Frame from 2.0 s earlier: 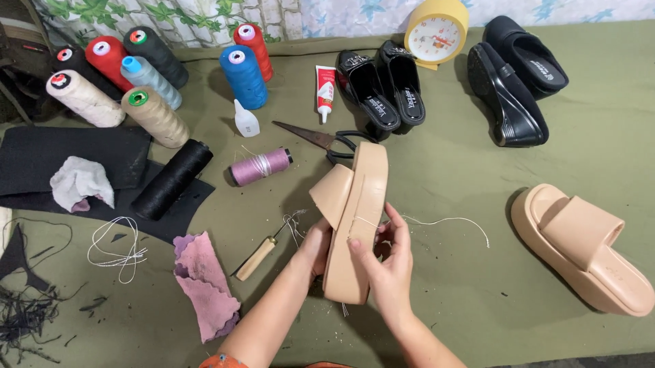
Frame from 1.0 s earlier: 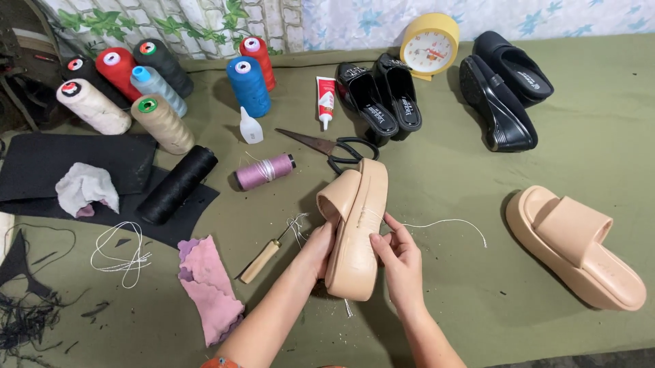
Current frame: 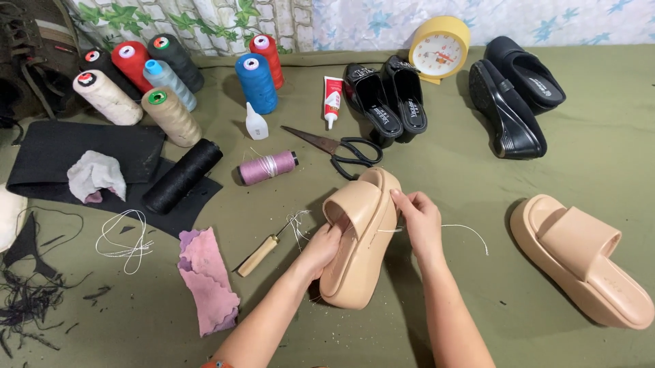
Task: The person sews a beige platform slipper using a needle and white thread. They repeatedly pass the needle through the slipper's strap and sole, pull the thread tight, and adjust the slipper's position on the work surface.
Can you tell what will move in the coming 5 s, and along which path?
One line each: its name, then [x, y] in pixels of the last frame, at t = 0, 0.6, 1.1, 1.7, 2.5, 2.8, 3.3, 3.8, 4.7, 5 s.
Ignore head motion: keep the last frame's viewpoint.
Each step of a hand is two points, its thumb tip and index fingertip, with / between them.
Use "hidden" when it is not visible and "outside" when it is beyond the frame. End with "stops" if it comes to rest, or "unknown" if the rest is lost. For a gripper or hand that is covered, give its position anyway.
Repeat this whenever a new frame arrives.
beige platform slipper: [361, 237] [372, 245] [381, 246] [348, 261] [343, 260] [343, 265] stops
wooden-handled sewing awl: [260, 254] [260, 254] [275, 236] [224, 256] [167, 231] [183, 241] [179, 251] [221, 228] [133, 230] [115, 232]
frayed white thread piece: [297, 229] [297, 229] [297, 229] [290, 230] [265, 217] [260, 239] [242, 227] [256, 184] [218, 198] [213, 208]
left hand: [346, 215]/[354, 222] [350, 255]/[351, 233] [282, 251]/[279, 229] [226, 267]/[232, 240] [173, 243]/[187, 236] [190, 247]/[184, 255] [179, 262]/[199, 239] [242, 221]/[248, 207] [168, 222]/[171, 215] [125, 241]/[120, 229]
right hand: [393, 194]/[397, 209] [381, 253]/[403, 215] [389, 253]/[396, 230] [360, 267]/[368, 241] [368, 274]/[379, 247] [388, 270]/[383, 266] [268, 227]/[257, 222] [251, 187]/[238, 190] [271, 154]/[255, 154] [341, 183]/[336, 146]

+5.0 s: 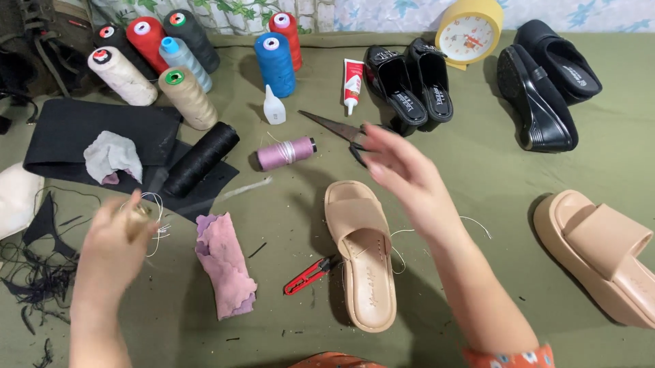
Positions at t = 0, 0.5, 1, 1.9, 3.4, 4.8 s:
wooden-handled sewing awl: [135, 215] [282, 246] [348, 250] [345, 246] [345, 239] [344, 240]
frayed white thread piece: [230, 193] [214, 213] stops
left hand: [145, 223]/[140, 212] [276, 258]/[276, 245] [339, 260]/[328, 261] [335, 253]/[321, 256] [342, 244]/[321, 253] [339, 247]/[321, 252]
right hand: [370, 172]/[365, 133] [384, 291]/[399, 263] [371, 298]/[383, 267] stops

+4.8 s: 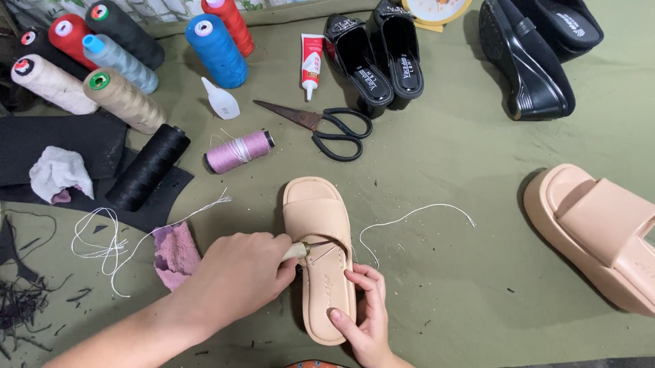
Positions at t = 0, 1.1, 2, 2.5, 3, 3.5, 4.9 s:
wooden-handled sewing awl: [297, 250] [306, 247] [310, 247] [309, 246] [308, 244] [306, 242] [312, 243]
left hand: [290, 260]/[271, 265] [304, 262]/[283, 253] [305, 256]/[286, 252] [304, 259]/[288, 248] [305, 255]/[287, 248] [304, 251]/[281, 247] [313, 249]/[288, 254]
right hand: [333, 312]/[345, 275] [326, 305]/[342, 267] [317, 306]/[326, 277] [321, 301]/[327, 278] stops

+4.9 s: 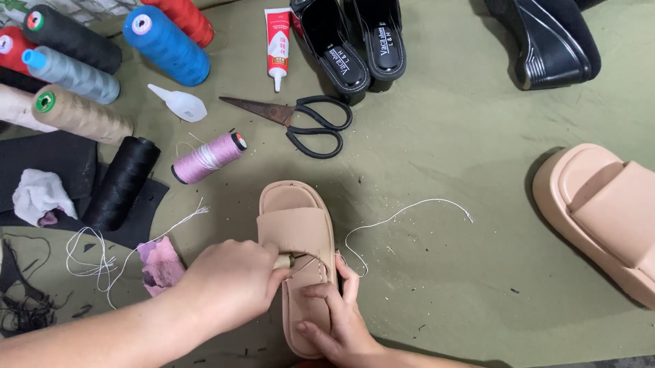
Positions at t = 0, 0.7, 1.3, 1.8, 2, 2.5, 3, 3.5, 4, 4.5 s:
left hand: [283, 270]/[258, 276] [281, 275]/[258, 269] [288, 265]/[260, 268] [286, 270]/[259, 268] [286, 268]/[262, 264] stops

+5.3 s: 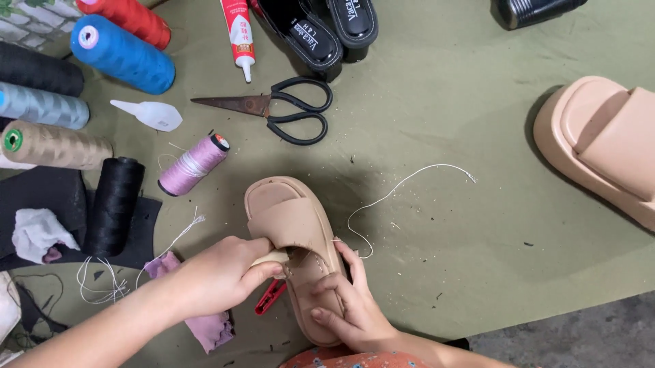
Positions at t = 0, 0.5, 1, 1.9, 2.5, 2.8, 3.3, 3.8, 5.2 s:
wooden-handled sewing awl: [272, 259] [269, 257] [282, 258] [265, 264] [264, 264] [269, 267] [264, 263] [271, 265] [291, 257]
left hand: [280, 264]/[257, 274] [275, 264]/[270, 273] [269, 273]/[263, 270] [269, 273]/[267, 270] [266, 273]/[274, 257] [270, 280]/[261, 267] [266, 275]/[255, 260] [272, 278]/[256, 270] [290, 268]/[278, 261]

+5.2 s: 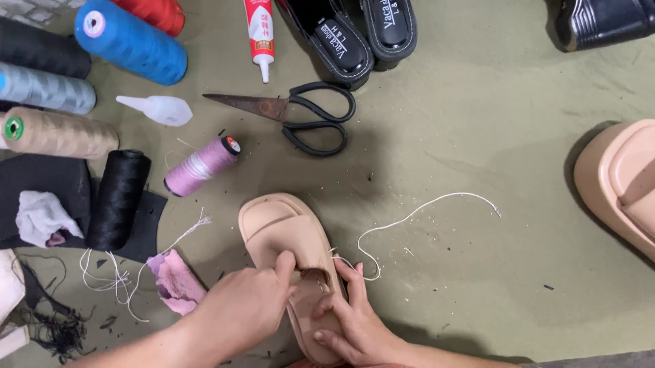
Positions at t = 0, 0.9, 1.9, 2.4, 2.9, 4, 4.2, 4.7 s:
beige platform slipper: [296, 269] [311, 297] [320, 292] [320, 293] [318, 296] [329, 291] [331, 290] [334, 285]
wooden-handled sewing awl: [295, 277] [264, 302] [270, 291] [269, 292] [267, 295] [281, 295] [284, 294] [289, 290]
white sewing thread: [412, 214] [412, 214] [416, 255] [363, 267] [353, 264] [356, 265] stops
left hand: [293, 289]/[281, 280] [285, 306]/[272, 294] [288, 294]/[275, 291] [288, 296]/[275, 293] [285, 299]/[273, 295] [300, 298]/[281, 295] [301, 295]/[281, 295] [303, 288]/[281, 295]
right hand: [316, 332]/[316, 315] [342, 346]/[367, 293] [475, 293]/[463, 313] [362, 281]/[351, 275] [336, 300]/[344, 288] [348, 303]/[353, 272] [347, 302]/[352, 270] [352, 296]/[351, 258]

